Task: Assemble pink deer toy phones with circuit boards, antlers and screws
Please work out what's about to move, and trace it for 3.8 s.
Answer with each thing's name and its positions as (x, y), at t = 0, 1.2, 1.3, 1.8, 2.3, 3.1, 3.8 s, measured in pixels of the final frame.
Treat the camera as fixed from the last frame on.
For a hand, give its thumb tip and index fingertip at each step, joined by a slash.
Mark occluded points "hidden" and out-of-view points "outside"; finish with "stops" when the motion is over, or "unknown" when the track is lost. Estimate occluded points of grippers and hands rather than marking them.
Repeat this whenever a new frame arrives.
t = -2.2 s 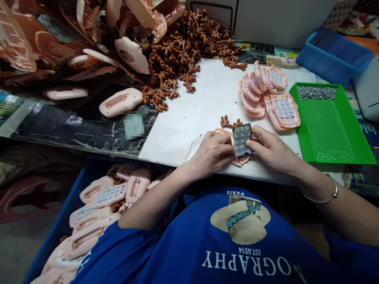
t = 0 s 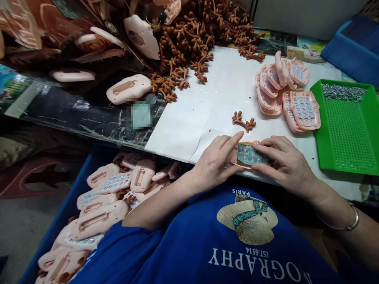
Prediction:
pink toy phone shell: (250, 156) (259, 154) (266, 157) (288, 162) (289, 162) stops
green circuit board: (252, 155) (257, 153) (264, 155) (287, 161) (288, 161) stops
translucent keypad membrane: (251, 155) (256, 152) (263, 155) (286, 161) (287, 162) stops
left hand: (247, 169)/(248, 131) (252, 162)/(256, 154) (259, 164)/(263, 156) (278, 167)/(282, 166) (281, 169)/(283, 168) (287, 171)/(279, 170) (285, 170)/(278, 170)

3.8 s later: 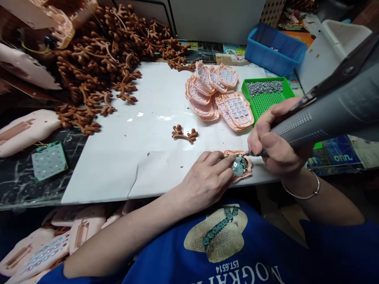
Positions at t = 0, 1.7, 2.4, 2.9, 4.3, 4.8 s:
pink toy phone shell: (238, 166) (231, 167) (223, 173) (222, 172) (231, 172) (238, 172)
green circuit board: (238, 166) (231, 167) (223, 171) (222, 170) (231, 171) (236, 172)
translucent keypad membrane: (237, 166) (230, 168) (222, 170) (221, 169) (229, 171) (234, 172)
gray electric screwdriver: (329, 114) hidden (289, 149) (288, 148) (353, 121) outside
left hand: (234, 175)/(229, 176) (220, 165)/(225, 154) (221, 165)/(216, 166) (220, 162)/(215, 168) (221, 163)/(221, 163) (238, 189)/(243, 161)

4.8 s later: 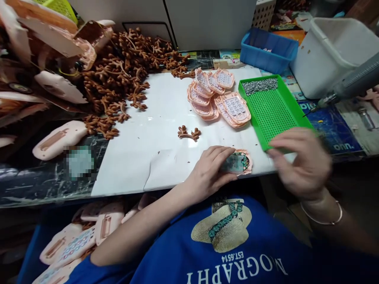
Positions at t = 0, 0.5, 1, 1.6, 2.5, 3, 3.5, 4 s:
translucent keypad membrane: (234, 163) (232, 163) (232, 162) (236, 162) (235, 162) (235, 164) (231, 170) (229, 170)
left hand: (238, 178)/(240, 152) (239, 178)/(238, 148) (239, 178)/(239, 149) (237, 158)/(237, 154) (234, 153)/(238, 152) (237, 158)/(238, 154) (230, 173)/(233, 161) (228, 174)/(230, 163)

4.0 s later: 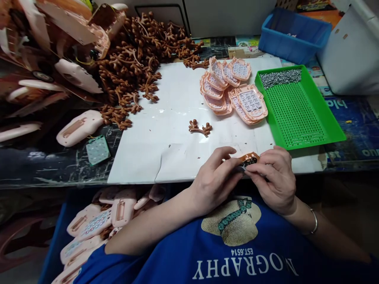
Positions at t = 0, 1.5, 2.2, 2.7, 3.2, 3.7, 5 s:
pink toy phone shell: (246, 160) (239, 175) (245, 161) stops
green circuit board: (247, 164) (238, 175) (246, 165) (247, 163) (245, 163) stops
translucent keypad membrane: (242, 170) (236, 183) (241, 171) hidden hidden hidden hidden
right hand: (249, 169)/(248, 170) (247, 179)/(245, 177) (251, 171)/(247, 171) (246, 170)/(246, 167) (248, 168)/(246, 167) (247, 167)/(246, 167) (246, 166)/(246, 165)

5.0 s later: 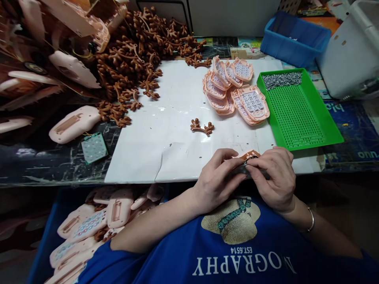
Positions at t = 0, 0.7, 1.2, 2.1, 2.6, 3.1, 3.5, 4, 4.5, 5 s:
pink toy phone shell: (248, 159) (245, 161) (245, 163) (240, 158) (238, 151) (237, 150) (240, 156) (241, 155) stops
green circuit board: (246, 164) (245, 168) (244, 168) (239, 165) (238, 158) (237, 157) (240, 160) (242, 159) stops
translucent keypad membrane: hidden (239, 176) (242, 178) (240, 184) (239, 184) (238, 181) (236, 172) (235, 169) stops
left hand: (244, 176)/(247, 161) (248, 183)/(247, 162) (245, 183)/(244, 163) (240, 183)/(235, 156) (231, 174)/(229, 157) (231, 174)/(229, 152) (239, 181)/(238, 153) (237, 178)/(239, 155) (236, 175)/(239, 154) (236, 174)/(240, 153)
right hand: (248, 166)/(249, 165) (254, 175)/(249, 176) (253, 178)/(249, 187) (254, 187)/(251, 201) (253, 192)/(251, 207) (256, 190)/(251, 199) (249, 168)/(247, 166) (249, 164)/(247, 162) (245, 165)/(244, 160) (248, 161)/(246, 161)

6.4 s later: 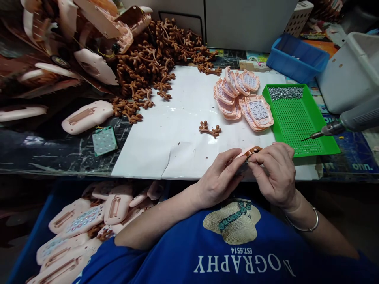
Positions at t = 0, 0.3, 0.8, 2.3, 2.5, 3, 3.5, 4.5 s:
pink toy phone shell: (248, 155) (248, 154) (240, 158) (224, 160) (223, 160) (221, 157) (216, 158) (220, 157)
green circuit board: (246, 161) (246, 161) (238, 165) (223, 160) (221, 160) (219, 157) (216, 157) (220, 156)
translucent keypad membrane: (243, 167) (243, 167) (236, 167) (221, 161) (219, 160) (217, 157) (214, 157) (218, 157)
brown toy antlers: (210, 129) (210, 129) (210, 129) (210, 129) (210, 129) (210, 129) (209, 131) (252, 145)
left hand: (239, 174)/(249, 155) (239, 174)/(250, 155) (241, 178)/(238, 151) (227, 146)/(230, 134) (219, 146)/(222, 132) (219, 172)/(220, 139) (199, 129)/(201, 123) (220, 153)/(228, 137)
right hand: (252, 162)/(251, 164) (251, 161)/(251, 162) (246, 157)/(251, 140) (244, 158)/(241, 144) (246, 158)/(244, 145) (247, 158)/(243, 148) (246, 161)/(240, 155) (249, 152)/(248, 150)

